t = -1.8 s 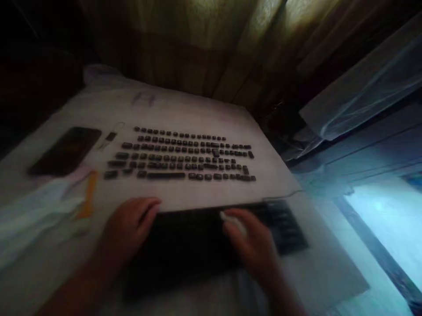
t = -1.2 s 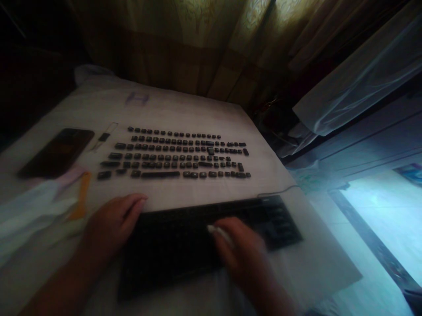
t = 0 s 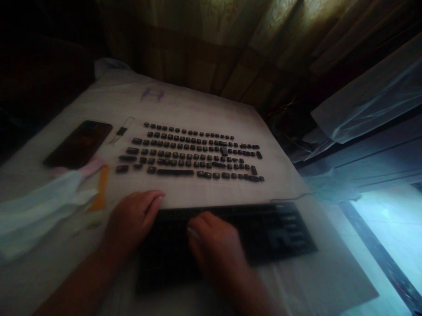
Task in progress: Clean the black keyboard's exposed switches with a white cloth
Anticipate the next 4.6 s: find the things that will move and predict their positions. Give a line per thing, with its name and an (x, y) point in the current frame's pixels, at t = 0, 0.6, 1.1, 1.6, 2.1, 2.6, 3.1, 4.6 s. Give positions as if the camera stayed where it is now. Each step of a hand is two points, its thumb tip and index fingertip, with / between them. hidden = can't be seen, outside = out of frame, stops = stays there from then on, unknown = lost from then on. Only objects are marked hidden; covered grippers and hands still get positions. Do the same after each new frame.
small white cloth: (193, 233) (210, 228) (191, 225) (209, 230) (200, 244) (202, 252) hidden (198, 225)
left hand: (160, 198)/(162, 197) (160, 199)/(162, 197) (159, 198)/(161, 196) (160, 199)/(163, 197) (191, 236)/(194, 232) (192, 241)/(192, 244) (201, 252)/(190, 263) (155, 199)/(157, 197)
right hand: (196, 232)/(188, 233) (212, 228)/(205, 229) (201, 230)/(193, 233) (207, 229)/(202, 225) (207, 229)/(201, 230) (198, 255)/(193, 243) (213, 262)/(201, 260) (203, 228)/(196, 234)

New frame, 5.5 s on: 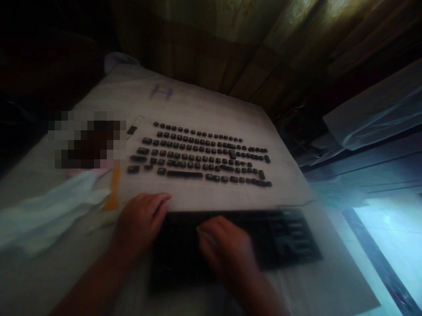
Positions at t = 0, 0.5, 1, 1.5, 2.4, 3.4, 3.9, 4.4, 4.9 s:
small white cloth: (203, 233) (195, 230) (191, 229) hidden hidden hidden hidden hidden hidden
right hand: (206, 232)/(198, 234) (199, 235)/(197, 245) (195, 231)/(189, 235) (191, 237)/(190, 247) (182, 232)/(181, 243) (173, 234)/(172, 246) (170, 240)/(169, 251) (178, 242)/(177, 252) (190, 240)/(187, 249)

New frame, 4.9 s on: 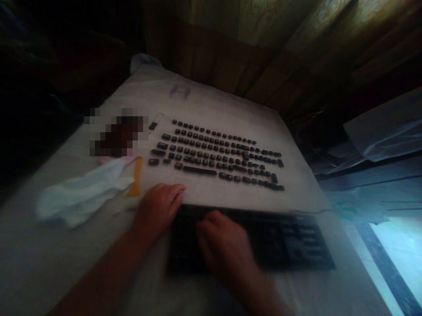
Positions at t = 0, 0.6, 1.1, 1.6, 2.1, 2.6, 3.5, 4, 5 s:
right hand: (204, 231)/(201, 239) (217, 232)/(211, 238) (224, 232)/(218, 235) (233, 232)/(225, 232) (242, 231)/(233, 231) (250, 231)/(241, 231) (270, 231)/(260, 230) (277, 231)/(267, 230) (287, 234)/(281, 227)

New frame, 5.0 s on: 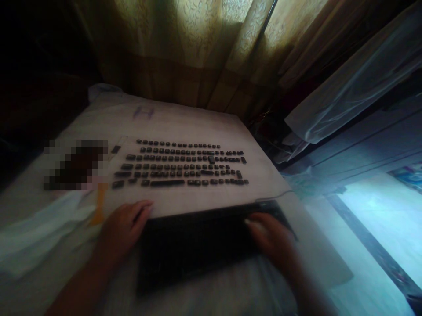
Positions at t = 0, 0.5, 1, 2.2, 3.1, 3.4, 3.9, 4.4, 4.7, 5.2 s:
small white cloth: (252, 224) hidden hidden (242, 228) (249, 239) (250, 243) (259, 240) (258, 247) (249, 245) (247, 242)
left hand: (148, 208)/(150, 205) (159, 251)/(159, 213) (157, 237)/(160, 214) (159, 234)/(160, 214) stops
right hand: (251, 223)/(248, 218) (248, 227)/(240, 224) (246, 226)/(239, 223) (241, 226)/(238, 227) (246, 237)/(242, 227) (247, 241)/(243, 230) (252, 236)/(250, 233) (252, 244)/(249, 249) (245, 241)/(241, 244) (249, 242)/(244, 244)

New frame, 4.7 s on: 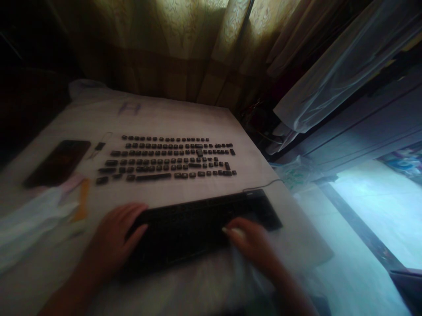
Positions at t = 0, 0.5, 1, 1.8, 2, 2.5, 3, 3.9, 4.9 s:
small white cloth: (233, 232) (231, 230) (218, 212) (217, 217) (219, 216) (223, 220) (226, 226) (227, 229) (224, 240)
right hand: (229, 229)/(226, 232) (232, 230)/(228, 232) (219, 212)/(213, 213) (218, 215)/(211, 216) (219, 215)/(216, 215) (221, 219)/(218, 216) (223, 226)/(221, 222) (230, 228)/(225, 229) (223, 239)/(218, 237)

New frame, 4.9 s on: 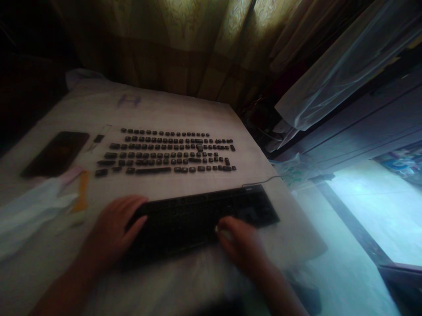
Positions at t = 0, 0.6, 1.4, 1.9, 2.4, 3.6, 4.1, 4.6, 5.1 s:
small white cloth: (222, 233) (223, 238) (232, 222) (223, 235) (217, 233) (218, 224) (217, 222) (209, 225) (212, 228)
right hand: (222, 232)/(217, 230) (224, 240)/(219, 242) (234, 216)/(227, 214) (223, 235)/(218, 235) (223, 236)/(215, 235) (220, 226)/(214, 221) (218, 223)/(212, 219) (214, 229)/(205, 229) (218, 233)/(209, 233)

